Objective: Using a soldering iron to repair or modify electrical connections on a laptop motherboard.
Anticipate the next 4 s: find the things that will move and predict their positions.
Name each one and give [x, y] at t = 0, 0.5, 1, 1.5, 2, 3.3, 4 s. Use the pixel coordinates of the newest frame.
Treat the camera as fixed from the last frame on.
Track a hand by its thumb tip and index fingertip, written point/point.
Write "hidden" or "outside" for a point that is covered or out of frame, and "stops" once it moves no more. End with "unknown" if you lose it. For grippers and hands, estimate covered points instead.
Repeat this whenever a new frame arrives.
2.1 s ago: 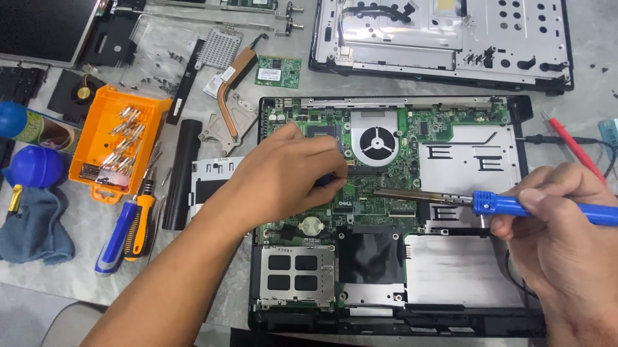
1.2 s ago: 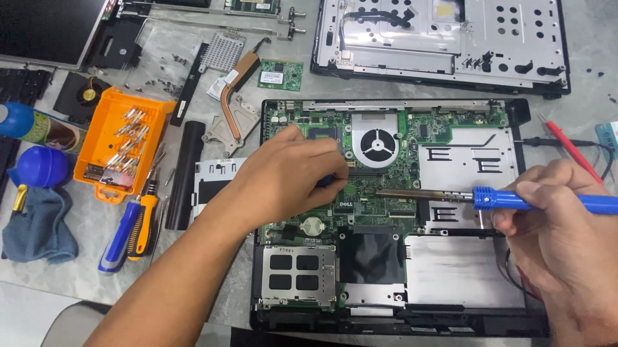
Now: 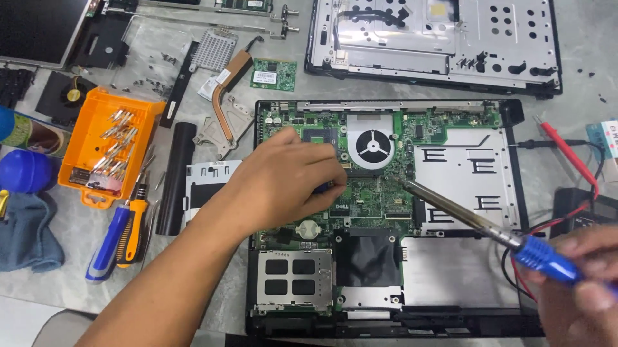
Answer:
blue-handled soldering iron: [532, 253] [468, 290] [451, 286] [447, 285] [444, 285] stops
right hand: [585, 287]/[593, 273] [517, 328]/[488, 298] [481, 320]/[476, 295] [468, 320]/[479, 301] [464, 319]/[491, 316] [458, 321]/[469, 295] [463, 317]/[494, 328]

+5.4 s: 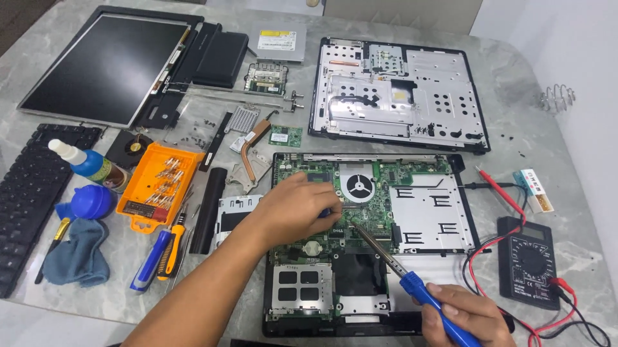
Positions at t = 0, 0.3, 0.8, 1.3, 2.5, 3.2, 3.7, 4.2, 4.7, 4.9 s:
right hand: [426, 308]/[450, 310] [424, 308]/[447, 310] [422, 308]/[446, 309] [420, 311]/[444, 310] [417, 311]/[441, 315] stops

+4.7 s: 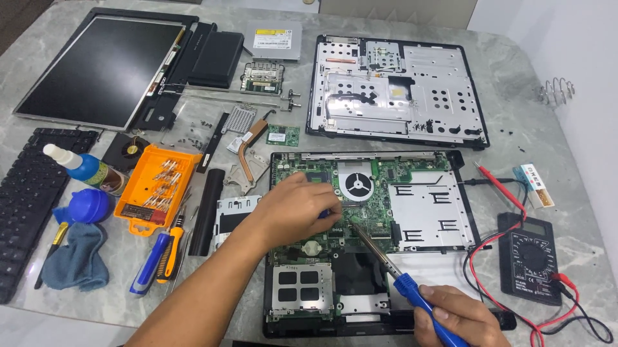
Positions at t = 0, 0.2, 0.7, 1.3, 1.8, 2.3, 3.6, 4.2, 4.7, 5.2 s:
blue-handled soldering iron: [405, 284] [405, 285] [405, 284] [405, 284] [454, 264] [455, 209] [435, 211] [438, 212] [459, 217] [456, 239]
left hand: [339, 220]/[333, 217] [338, 220]/[333, 217] [339, 219]/[333, 218] [340, 220]/[335, 216] [335, 215]/[332, 212] [335, 220]/[334, 217] [336, 212]/[330, 213] [336, 214]/[330, 214] [336, 214]/[330, 214] [332, 207]/[326, 211]
right hand: [417, 313]/[441, 312] [416, 314]/[440, 312] [416, 314]/[441, 314] [416, 313]/[440, 316] [487, 273]/[503, 286] [481, 196]/[493, 220] [456, 191]/[472, 210] [461, 191]/[475, 210] [482, 200]/[494, 222] [487, 236]/[499, 248]

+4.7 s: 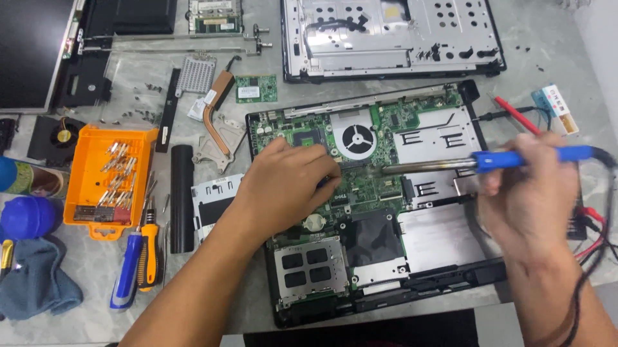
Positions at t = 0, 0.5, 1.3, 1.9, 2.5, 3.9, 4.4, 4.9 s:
blue-handled soldering iron: [484, 162] [478, 187] [458, 191] [456, 191] [458, 195] [452, 189] [443, 188] [440, 189]
small blue-handled tool: [323, 182] [321, 181] [321, 179] [320, 178] [321, 179] [285, 159] stops
left hand: [337, 178]/[330, 179] [332, 172]/[326, 178] [330, 166]/[324, 175] [328, 166]/[322, 177] [331, 168]/[322, 177] [301, 139]/[296, 149] stops
right hand: [513, 138]/[530, 164] [517, 180]/[532, 193] [493, 178]/[512, 206] [491, 176]/[511, 200] [497, 178]/[518, 201] [490, 177]/[508, 202] [477, 177]/[496, 196] [475, 178]/[496, 194]

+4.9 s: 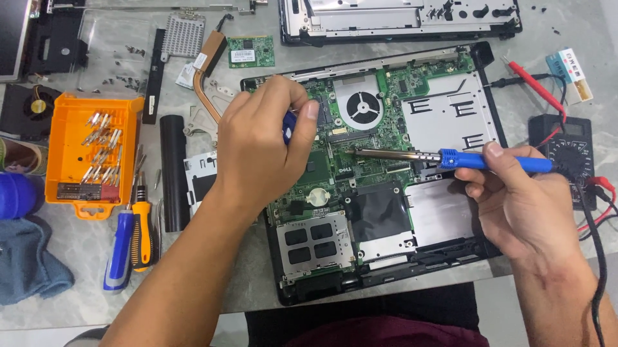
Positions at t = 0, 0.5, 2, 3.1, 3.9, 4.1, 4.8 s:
blue-handled soldering iron: [448, 159] [482, 155] [488, 164] [477, 166] stops
left hand: [307, 104]/[301, 114] [308, 105]/[303, 115] [315, 111]/[307, 122] stops
right hand: [486, 146]/[509, 162] [523, 142]/[539, 173] [544, 142]/[570, 167] [531, 141]/[563, 163] [529, 140]/[560, 167] stops

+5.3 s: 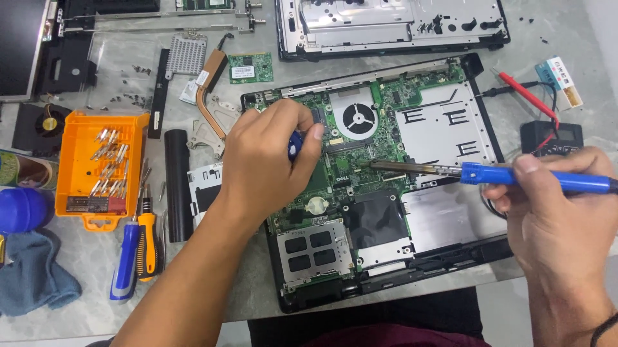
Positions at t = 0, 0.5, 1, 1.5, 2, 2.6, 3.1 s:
right hand: [528, 156]/[557, 170] [512, 153]/[534, 175] [509, 151]/[532, 173] [508, 150]/[532, 172] [508, 149]/[531, 172] [509, 148]/[534, 173] [513, 146]/[536, 175]

